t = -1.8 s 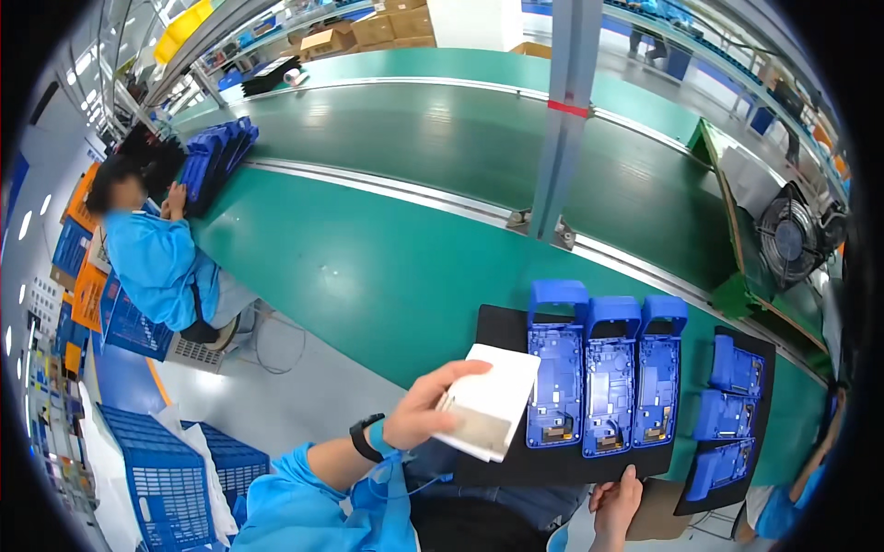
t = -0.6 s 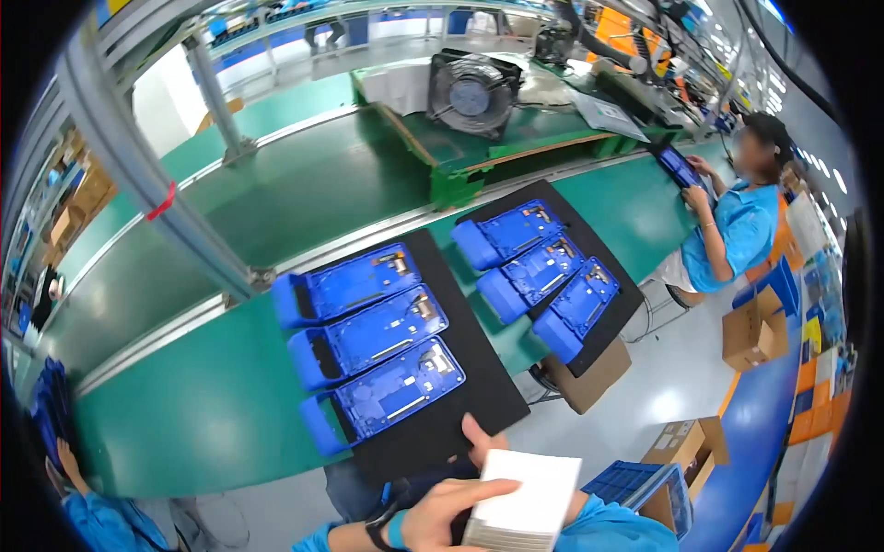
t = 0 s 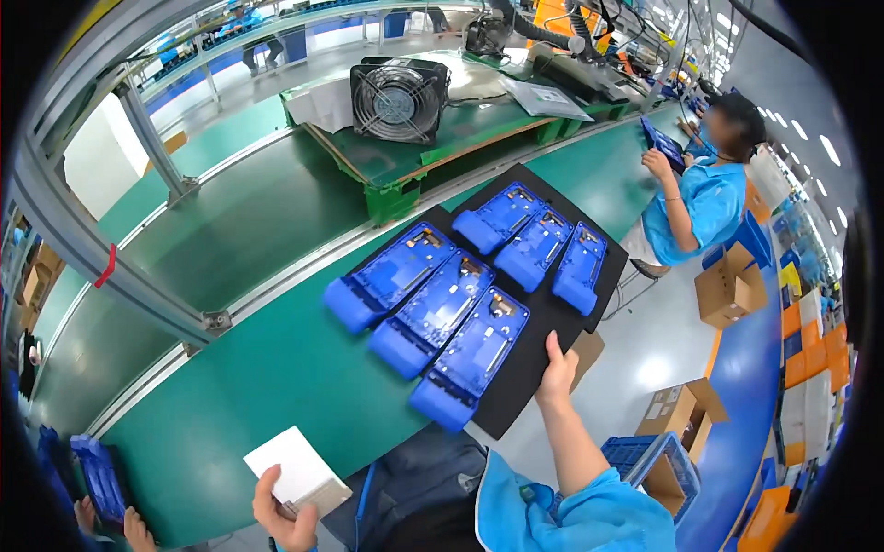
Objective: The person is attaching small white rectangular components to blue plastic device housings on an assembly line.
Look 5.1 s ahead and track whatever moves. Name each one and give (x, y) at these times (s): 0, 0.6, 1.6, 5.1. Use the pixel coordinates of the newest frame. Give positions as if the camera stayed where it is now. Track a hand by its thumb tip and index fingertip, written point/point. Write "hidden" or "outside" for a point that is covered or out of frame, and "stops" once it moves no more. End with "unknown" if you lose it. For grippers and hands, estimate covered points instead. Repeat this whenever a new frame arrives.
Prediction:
white backing sheet with small pads: (297, 473) (282, 398) (136, 534) (255, 298)
black tray with three blue housings: (453, 317) (529, 253) (315, 316) (315, 316)
black tray with three blue housings: (99, 479) (99, 479) (111, 493) (350, 347)
left hand: (305, 509)/(267, 464) (298, 429)/(270, 390) (166, 526)/(135, 538) (286, 326)/(258, 308)
right hand: (554, 332)/(547, 325) (606, 263)/(596, 282) (442, 325)/(449, 319) unknown

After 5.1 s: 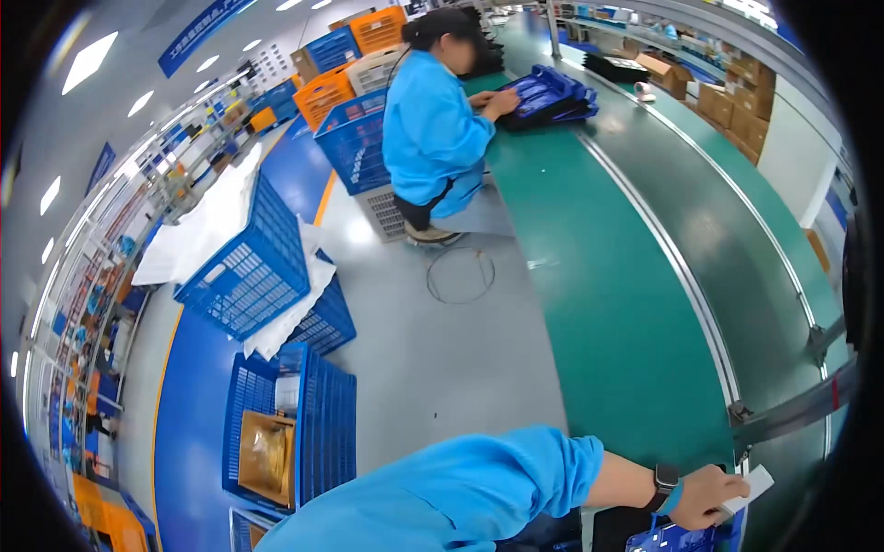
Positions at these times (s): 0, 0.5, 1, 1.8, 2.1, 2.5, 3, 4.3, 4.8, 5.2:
white backing sheet with small pads: (746, 491) (758, 482) (753, 499) (733, 488) (727, 494) (739, 479) (739, 498) (733, 503) (690, 550) (717, 518)
black tray with three blue housings: (663, 535) (663, 535) (663, 535) (663, 535) (663, 535) outside outside (656, 542) (655, 515) (655, 515)
left hand: (713, 514)/(738, 494) (730, 519)/(752, 500) (721, 521)/(746, 501) (699, 513)/(726, 489) (697, 533)/(720, 518) (708, 501)/(734, 480) (714, 518)/(738, 490) (706, 521)/(736, 503) outside/(696, 547) (684, 534)/(731, 512)

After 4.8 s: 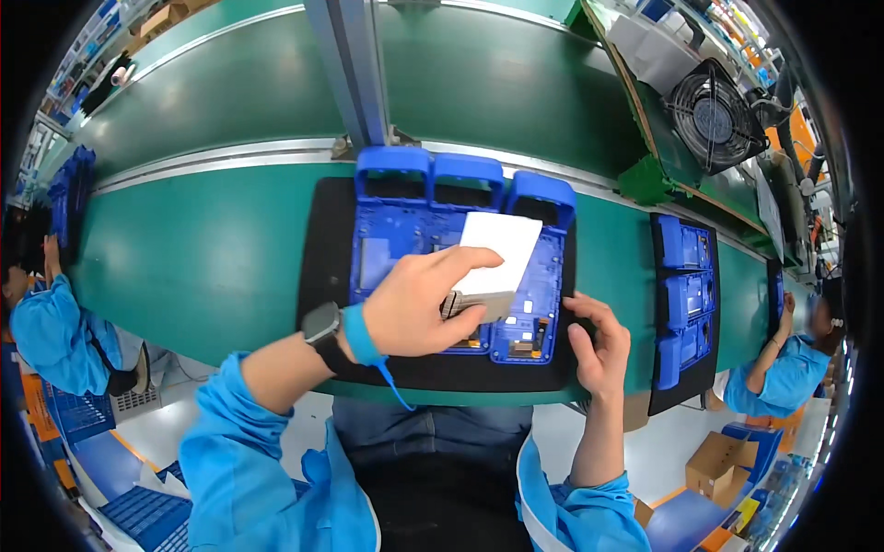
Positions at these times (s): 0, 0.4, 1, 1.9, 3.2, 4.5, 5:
white backing sheet with small pads: (493, 265) (462, 220) (483, 207) (425, 186) (423, 211) (474, 224) (468, 219)
small rectangular foam pad: hidden hidden hidden (527, 292) (513, 320) hidden hidden
left hand: (476, 309)/(492, 257) (457, 272)/(466, 198) (455, 278)/(479, 197) (440, 230)/(418, 148) (426, 241)/(408, 151) (455, 274)/(474, 205) (451, 263)/(471, 198)
right hand: (574, 330)/(574, 309) (541, 285)/(538, 267) (448, 266)/(442, 253) (538, 286)/(535, 287) (531, 323)/(530, 316) (529, 278)/(531, 270) (527, 261)/(527, 264)

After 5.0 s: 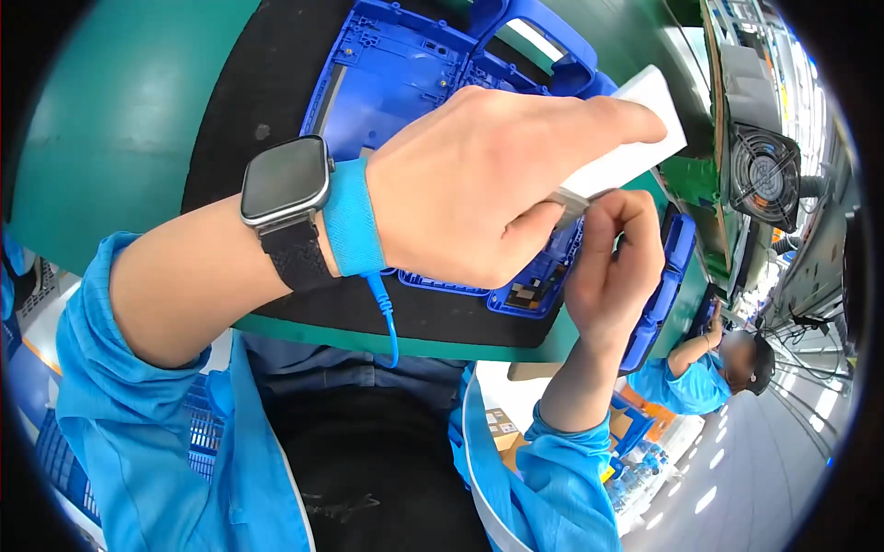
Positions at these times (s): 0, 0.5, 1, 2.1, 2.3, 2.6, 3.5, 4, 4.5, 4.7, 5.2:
white backing sheet with small pads: (622, 145) outside outside outside outside (551, 82) (541, 65) outside outside outside outside
small rectangular foam pad: hidden (485, 200) (465, 218) (472, 218) (472, 218) (472, 218) (472, 218) (472, 218) hidden hidden hidden
small rectangular foam pad: hidden hidden hidden hidden hidden hidden hidden (494, 163) (353, 177) (343, 177) (357, 177)
right hand: (591, 205)/(593, 210) (496, 225)/(495, 227) (485, 215)/(485, 211) (498, 245)/(500, 237) (513, 240)/(517, 231) (565, 168)/(582, 166) (507, 151)/(514, 142) (519, 160)/(514, 160) (388, 162)/(387, 159) (372, 167)/(373, 159) (393, 165)/(397, 161)

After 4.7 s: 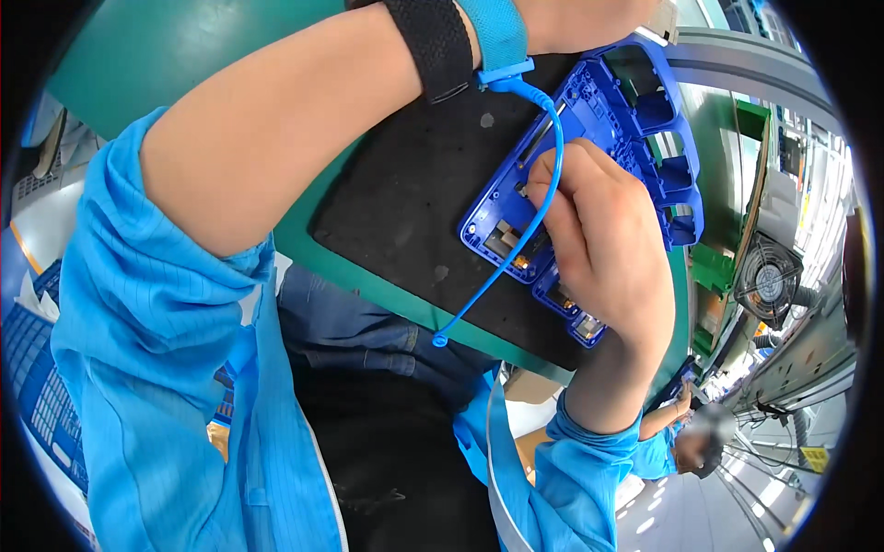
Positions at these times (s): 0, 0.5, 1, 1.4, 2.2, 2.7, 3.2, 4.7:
white backing sheet with small pads: (663, 19) (679, 38) (669, 43) (653, 48) (567, 358) (550, 438) (598, 373) outside
black tray with three blue housings: (525, 218) (525, 218) (525, 218) (525, 218) (573, 316) (613, 332) (632, 353) hidden
right hand: (541, 192)/(545, 186) (552, 197)/(559, 195) (552, 229)/(554, 225) (573, 250)/(596, 228) (404, 380)/(431, 338) (503, 383)/(493, 353) (579, 410)/(575, 401) (414, 415)/(425, 396)

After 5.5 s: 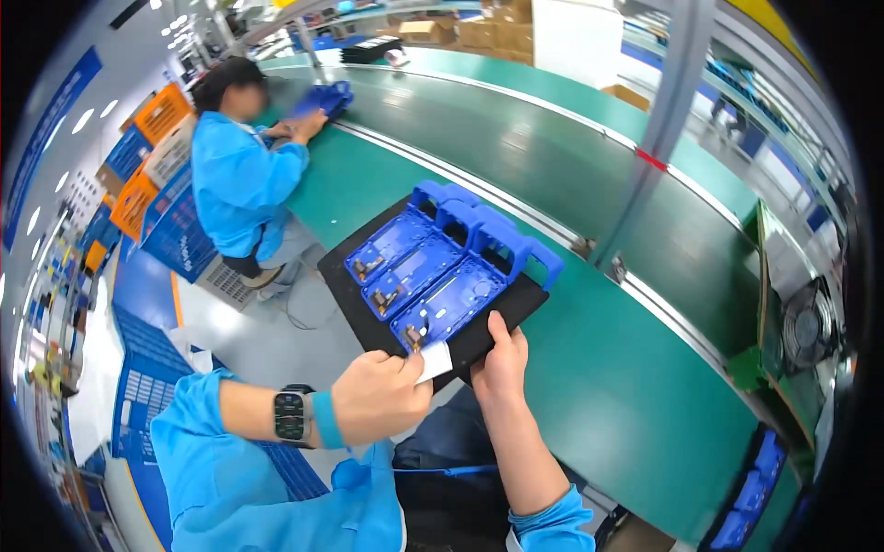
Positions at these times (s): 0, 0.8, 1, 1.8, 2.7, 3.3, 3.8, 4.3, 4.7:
white backing sheet with small pads: (431, 362) (616, 344) (629, 347) (626, 349) (624, 349) (616, 334) stops
black tray stack with blue housings: (435, 283) (594, 394) (595, 382) stops
left hand: (415, 405)/(416, 389) (591, 369)/(632, 323) (602, 372)/(645, 324) (595, 376)/(645, 331) (595, 374)/(647, 331) (606, 348)/(635, 295) (605, 349)/(638, 296) stops
right hand: (496, 312)/(493, 304) (683, 429)/(697, 422) (685, 432)/(697, 427) (618, 400)/(626, 389) (613, 394)/(616, 387) (637, 450)/(637, 442) (635, 451)/(635, 442) (634, 456)/(638, 446) (638, 469)/(642, 460)

